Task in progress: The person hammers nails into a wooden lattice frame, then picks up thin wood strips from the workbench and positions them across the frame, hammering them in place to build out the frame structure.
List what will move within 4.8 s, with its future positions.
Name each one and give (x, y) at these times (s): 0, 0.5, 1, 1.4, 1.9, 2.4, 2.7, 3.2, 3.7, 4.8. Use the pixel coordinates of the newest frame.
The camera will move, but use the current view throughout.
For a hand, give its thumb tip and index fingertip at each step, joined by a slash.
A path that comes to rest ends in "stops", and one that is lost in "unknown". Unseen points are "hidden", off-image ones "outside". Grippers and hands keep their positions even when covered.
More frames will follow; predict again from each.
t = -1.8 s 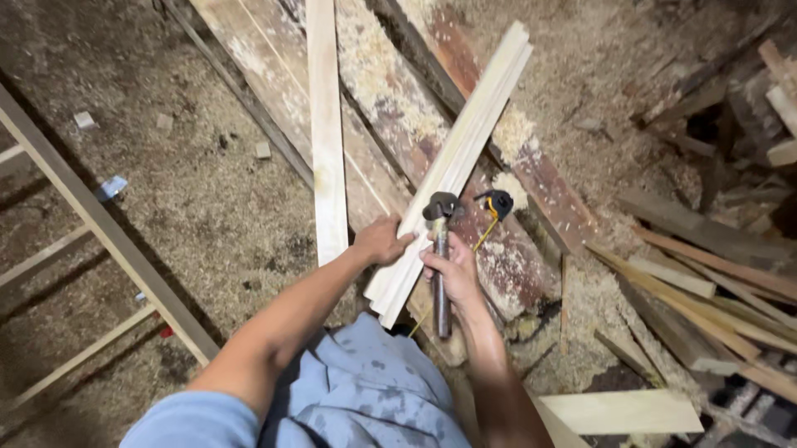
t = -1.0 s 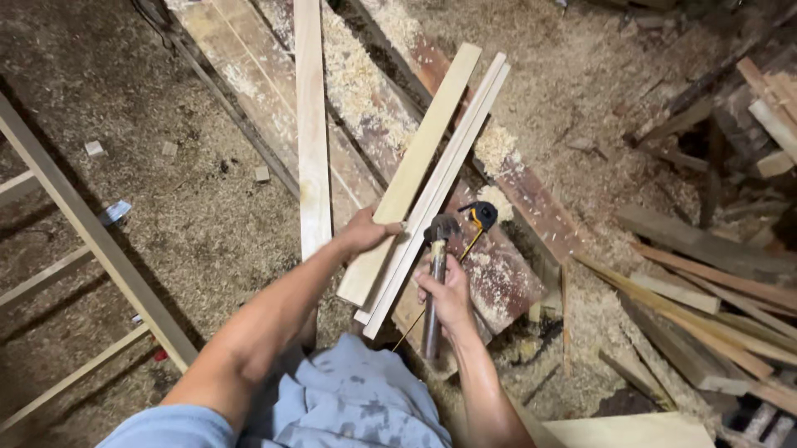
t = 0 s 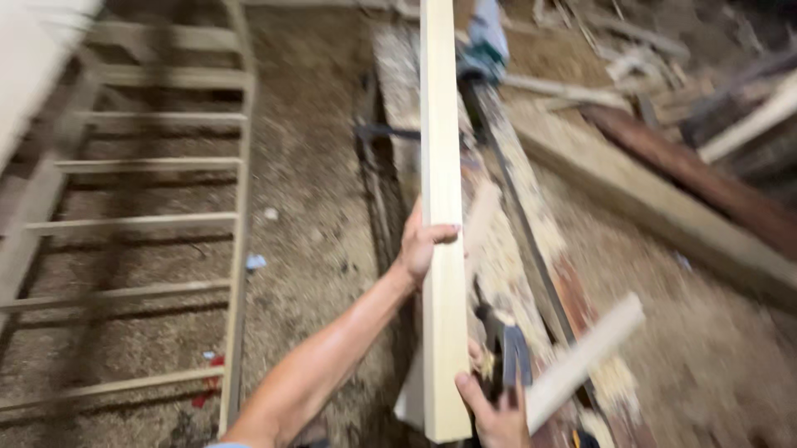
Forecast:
claw hammer with wooden handle: (488, 363) (401, 221) (305, 13) outside outside outside outside outside outside outside
pale wooden slat: (442, 199) (247, 41) outside outside outside outside outside outside outside outside
left hand: (455, 227)/(449, 188) (265, 16)/outside outside outside outside outside outside outside outside outside
right hand: (463, 378)/(483, 347) (381, 228)/(390, 219) (275, 6)/(285, 15) outside outside outside outside outside outside outside

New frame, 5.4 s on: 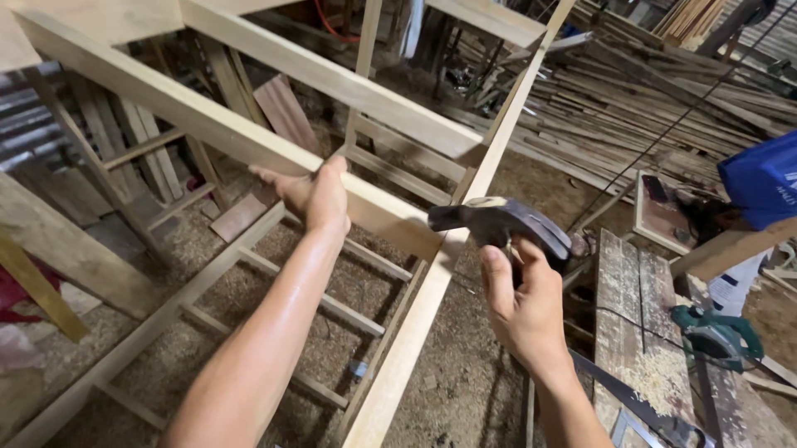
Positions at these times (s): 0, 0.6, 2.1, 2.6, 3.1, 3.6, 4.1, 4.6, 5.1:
claw hammer with wooden handle: (508, 249) (517, 285) (514, 241) (520, 247) (533, 250) (533, 236) (536, 235) (528, 231) (546, 258)
pale wooden slat: (237, 144) (251, 155) (267, 158) (230, 136) (260, 154) (276, 159) (274, 159) (269, 163) (256, 161)
left hand: (337, 160)/(248, 172) (340, 170)/(246, 178) (351, 177)/(253, 177) (351, 176)/(248, 175) (356, 180)/(254, 180) (360, 174)/(254, 183) (356, 178)/(258, 183) (352, 183)/(251, 182) (347, 186)/(251, 183)
right hand: (492, 250)/(491, 239) (522, 286)/(512, 288) (512, 249)/(518, 215) (521, 256)/(529, 224) (538, 260)/(540, 220) (532, 241)/(540, 206) (536, 242)/(535, 205) (529, 233)/(528, 198) (551, 254)/(538, 254)

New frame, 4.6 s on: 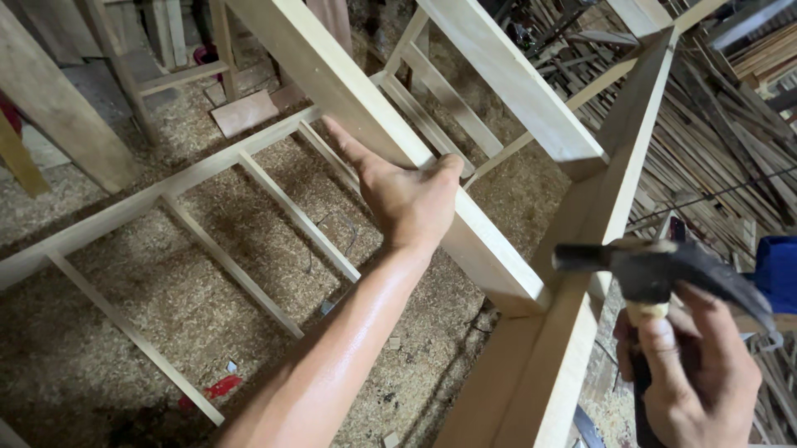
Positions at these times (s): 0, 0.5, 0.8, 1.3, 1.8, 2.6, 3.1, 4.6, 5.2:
claw hammer with wooden handle: (648, 311) (655, 350) (652, 447) (547, 410) outside (539, 411) outside (680, 435) (610, 280)
pale wooden slat: (346, 100) (331, 92) (309, 75) (310, 102) (294, 52) (306, 67) (313, 63) (302, 21) (353, 67)
left hand: (443, 165)/(312, 115) (435, 166)/(312, 117) (409, 147)/(298, 109) (392, 138)/(310, 105) (404, 121)/(294, 92) (395, 129)/(293, 85) (400, 132)/(297, 90) (429, 119)/(314, 88) (455, 134)/(325, 93)
right hand: (651, 316)/(663, 271) (668, 352)/(643, 339) outside/(631, 434) (548, 418)/(530, 397) outside/(581, 430) (579, 431)/(532, 418) outside (676, 440)/(638, 413) (612, 293)/(616, 259)

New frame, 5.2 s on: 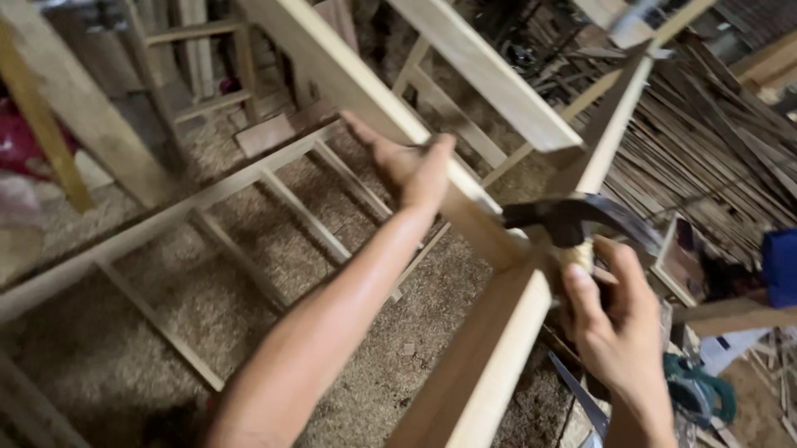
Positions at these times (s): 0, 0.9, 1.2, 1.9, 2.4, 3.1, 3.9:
claw hammer with wooden handle: (577, 258) (645, 256) (630, 257) (600, 270) (602, 272) (632, 313) (548, 373)
pale wooden slat: (359, 93) (366, 105) (363, 104) (369, 109) (369, 111) (357, 116) (337, 98)
left hand: (444, 144)/(337, 115) (446, 144)/(336, 120) (446, 144)/(337, 121) (490, 183)/(404, 187) (491, 183)/(404, 188) (477, 188)/(396, 188) (446, 183)/(406, 174)
right hand: (578, 267)/(582, 240) (620, 265)/(628, 232) (612, 272)/(616, 251) (599, 284)/(613, 249) (602, 288)/(620, 251) (629, 324)/(614, 306) (546, 382)/(540, 365)

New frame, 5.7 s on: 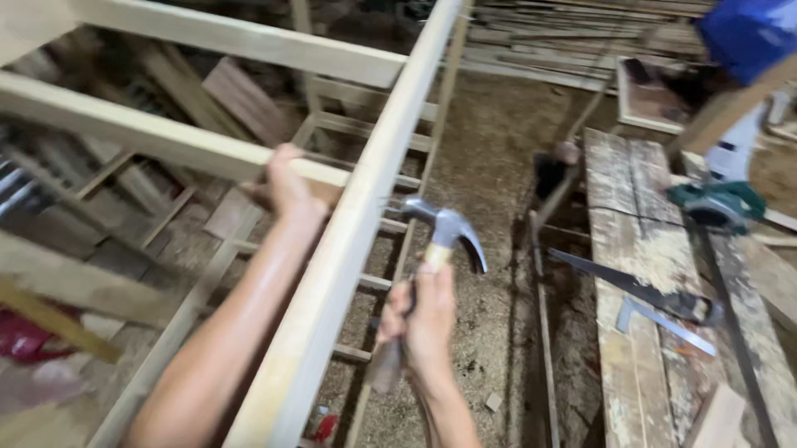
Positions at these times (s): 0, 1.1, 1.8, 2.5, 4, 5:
claw hammer with wooden handle: (433, 259) (420, 157) (452, 159) (452, 112) (428, 167) (430, 152)
pale wooden slat: (143, 132) (187, 137) (206, 135) (191, 135) (167, 147) (208, 162)
left hand: (307, 159)/(254, 177) (319, 136)/(273, 182) (332, 132)/(281, 181) (318, 131)/(272, 166) (310, 152)/(255, 192) (302, 164)/(274, 176)
right hand: (436, 269)/(425, 275) (423, 172)/(422, 153) (456, 178)/(457, 133) (428, 141)/(436, 105) (418, 178)/(412, 180) (424, 158)/(412, 153)

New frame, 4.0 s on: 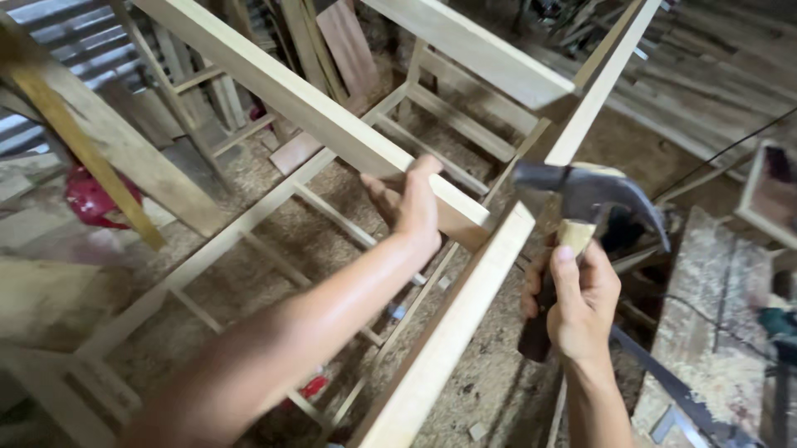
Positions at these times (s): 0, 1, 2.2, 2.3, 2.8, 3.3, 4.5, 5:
claw hammer with wooden handle: (573, 239) (575, 217) (637, 253) (639, 252) (643, 234) (579, 218) (599, 227) (583, 218)
pale wooden slat: (296, 105) (331, 135) (344, 167) (343, 165) (346, 161) (326, 142) (341, 153) (317, 138)
left hand: (438, 162)/(357, 175) (426, 173)/(388, 170) (446, 205)/(367, 219) (446, 204)/(373, 210) (453, 208)/(357, 191) (428, 186)/(383, 183) (444, 191)/(361, 206) (438, 187)/(364, 210)
right hand: (557, 246)/(545, 243) (568, 224)/(548, 205) (643, 262)/(619, 245) (643, 263)/(618, 245) (634, 252)/(612, 231) (571, 235)/(560, 212) (595, 241)/(582, 218) (575, 228)/(566, 204)

